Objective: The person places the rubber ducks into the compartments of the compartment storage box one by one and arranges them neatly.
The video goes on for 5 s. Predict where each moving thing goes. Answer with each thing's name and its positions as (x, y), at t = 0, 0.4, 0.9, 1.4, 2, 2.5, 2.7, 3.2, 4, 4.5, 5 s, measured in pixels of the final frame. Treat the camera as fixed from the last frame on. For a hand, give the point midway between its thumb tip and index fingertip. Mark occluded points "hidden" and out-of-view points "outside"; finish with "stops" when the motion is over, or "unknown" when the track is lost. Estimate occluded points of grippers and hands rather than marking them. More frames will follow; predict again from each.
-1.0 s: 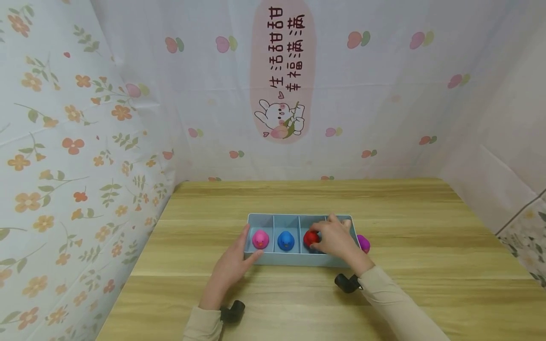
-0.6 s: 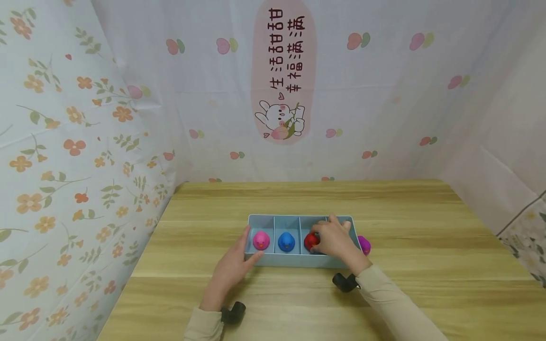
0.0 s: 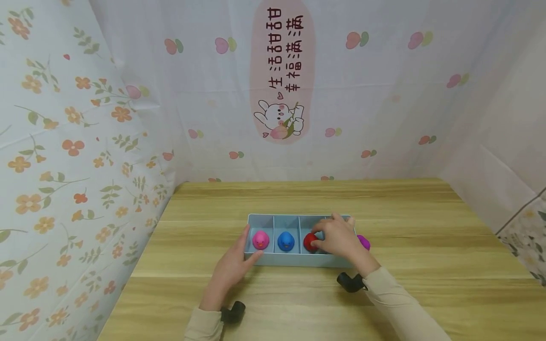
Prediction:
purple rubber duck: (363, 243) (363, 243) (363, 243) (363, 243) (363, 243) (364, 244) (364, 244) (365, 244) (367, 239) (368, 231) (356, 229)
right hand: (314, 242) (321, 235) (339, 230) (358, 231) (367, 237) (367, 245) (367, 246) (365, 246) (371, 239) (371, 232) (360, 230)

